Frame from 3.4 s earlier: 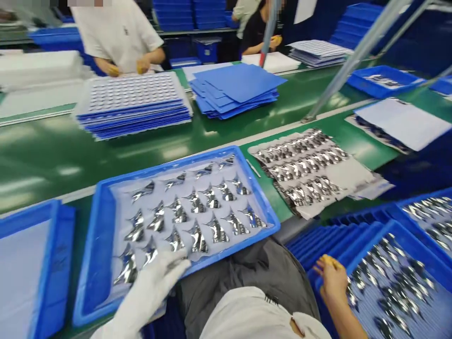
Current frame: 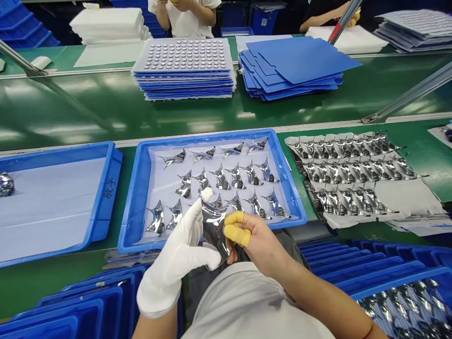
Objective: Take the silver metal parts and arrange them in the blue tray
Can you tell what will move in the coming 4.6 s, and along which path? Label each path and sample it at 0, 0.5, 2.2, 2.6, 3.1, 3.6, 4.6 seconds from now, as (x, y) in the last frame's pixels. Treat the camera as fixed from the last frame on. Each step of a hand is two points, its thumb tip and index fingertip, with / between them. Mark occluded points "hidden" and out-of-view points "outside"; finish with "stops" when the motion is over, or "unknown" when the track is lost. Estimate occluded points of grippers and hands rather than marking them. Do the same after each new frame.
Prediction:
silver metal part: (215, 229) (212, 242) (206, 247) (208, 246) (209, 230) (202, 229) (218, 211)
thin white pen-like tool: (287, 163) (287, 163) (287, 163) (287, 163) (287, 163) (287, 163) (289, 153)
left hand: (218, 234)/(210, 196) (207, 209)/(209, 198) (206, 211)/(213, 202) (210, 205)/(225, 207) (204, 232)/(195, 209) (196, 226)/(192, 205) (220, 200)/(219, 190)
right hand: (221, 229)/(225, 233) (218, 230)/(226, 237) (213, 242)/(219, 246) (212, 242)/(221, 246) (222, 238)/(225, 248) (221, 242)/(211, 248) (286, 150)/(287, 150)

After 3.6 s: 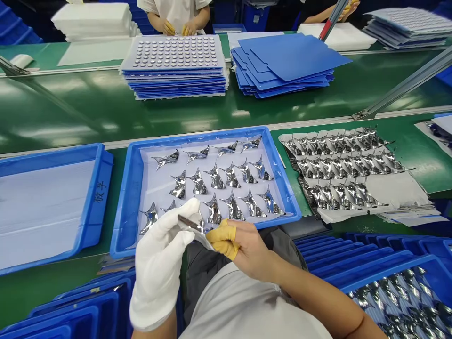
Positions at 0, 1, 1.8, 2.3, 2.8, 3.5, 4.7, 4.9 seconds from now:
silver metal part: (196, 230) (215, 207) (210, 230) (207, 231) (209, 226) (207, 231) (208, 229) (210, 227)
thin white pen-like tool: (282, 162) (283, 150) (222, 214) (218, 219) (215, 219) (213, 222) (219, 216) (227, 208)
left hand: (188, 228)/(184, 206) (213, 200)/(212, 189) (203, 217)/(205, 203) (204, 219)/(206, 207) (203, 220)/(205, 206) (200, 223)/(202, 208) (206, 220)/(207, 203) (207, 219)/(214, 203)
right hand: (213, 243)/(203, 249) (279, 147)/(281, 147) (225, 229)/(209, 222) (222, 236)/(206, 225) (225, 232)/(208, 222) (222, 236)/(206, 225) (222, 222)/(209, 214) (231, 213)/(219, 207)

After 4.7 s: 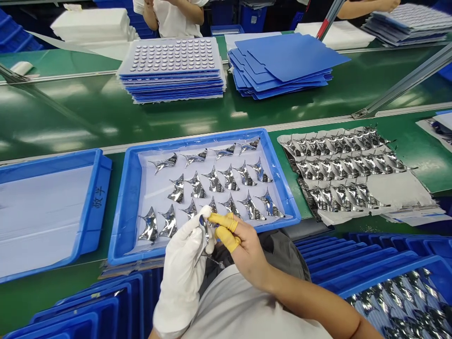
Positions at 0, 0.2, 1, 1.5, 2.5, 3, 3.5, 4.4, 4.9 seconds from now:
silver metal part: (204, 236) (207, 232) (230, 207) (222, 214) (213, 240) (207, 217) (140, 171) (150, 194) (150, 194)
silver metal part: (177, 189) (177, 189) (177, 189) (177, 189) (177, 189) (177, 189) (177, 189) (179, 189) (195, 223)
thin white pen-like tool: (214, 223) (223, 214) (281, 159) (288, 165) stops
left hand: (202, 227)/(203, 209) (203, 226)/(210, 209) (216, 209)/(212, 197) (210, 210)/(206, 197) (205, 217)/(206, 212) (206, 213)/(207, 216) (155, 180)/(151, 180) (183, 179)/(178, 180) (190, 204)/(194, 198)
right hand: (218, 229)/(204, 221) (227, 219)/(215, 213) (281, 159)/(278, 157) (234, 219)/(224, 215) (215, 231)/(219, 236) (216, 216)/(217, 220) (226, 205)/(222, 205) (220, 221)/(214, 221) (211, 220)/(202, 224)

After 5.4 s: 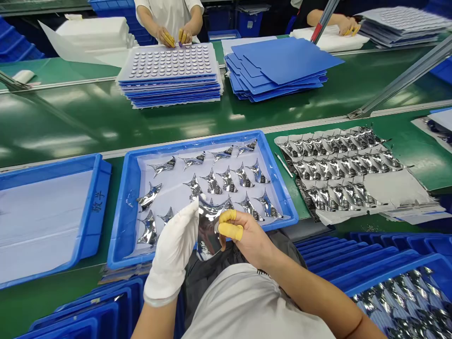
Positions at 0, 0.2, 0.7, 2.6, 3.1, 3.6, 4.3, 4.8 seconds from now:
silver metal part: (210, 228) (205, 222) (194, 240) (195, 251) (194, 259) (196, 245) (193, 248) (197, 247)
left hand: (191, 213)/(200, 203) (211, 237)/(203, 203) (184, 237)/(190, 215) unknown
right hand: (217, 228)/(221, 231) (215, 237)/(218, 237) (213, 257)/(203, 266) (206, 248)/(214, 251) (196, 259)/(208, 256) (207, 250)/(211, 251) (206, 253)/(209, 258) (209, 244)/(212, 249)

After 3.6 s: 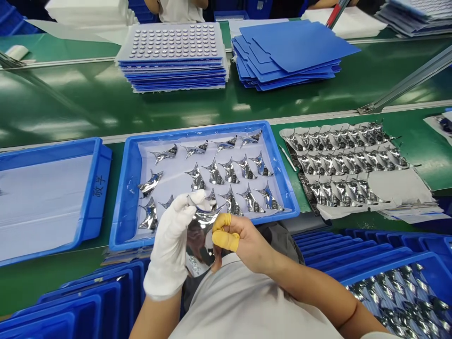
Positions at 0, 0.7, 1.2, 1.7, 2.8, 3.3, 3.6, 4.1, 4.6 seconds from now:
silver metal part: (203, 229) (199, 232) (204, 231) (204, 222) (168, 176) stops
silver metal part: (196, 177) (196, 177) (196, 177) (196, 177) (196, 177) (196, 177) (197, 177) (207, 214) (209, 206)
left hand: (190, 207)/(195, 195) (188, 230)/(183, 214) (194, 206)/(193, 190) (191, 197)/(201, 195) (163, 170)/(159, 166) (169, 166)/(161, 164) (202, 165)/(196, 167) (203, 194)/(203, 189) (215, 224)/(202, 185)
right hand: (211, 236)/(214, 238) (210, 239)/(211, 244) (213, 230)/(215, 236) (211, 221)/(214, 227) (228, 203)/(223, 206) (228, 204)/(223, 207) (227, 206)/(222, 208) (215, 208)/(216, 216) (221, 220)/(217, 232)

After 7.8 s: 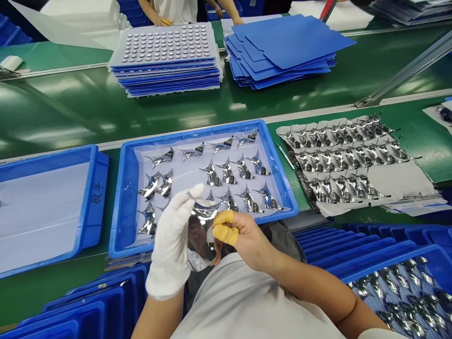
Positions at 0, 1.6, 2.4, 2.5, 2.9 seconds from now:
silver metal part: (203, 229) (205, 223) (179, 181) (180, 181) (178, 178)
right hand: (210, 229)/(217, 236) (213, 215)/(215, 223) (225, 203)/(221, 204) stops

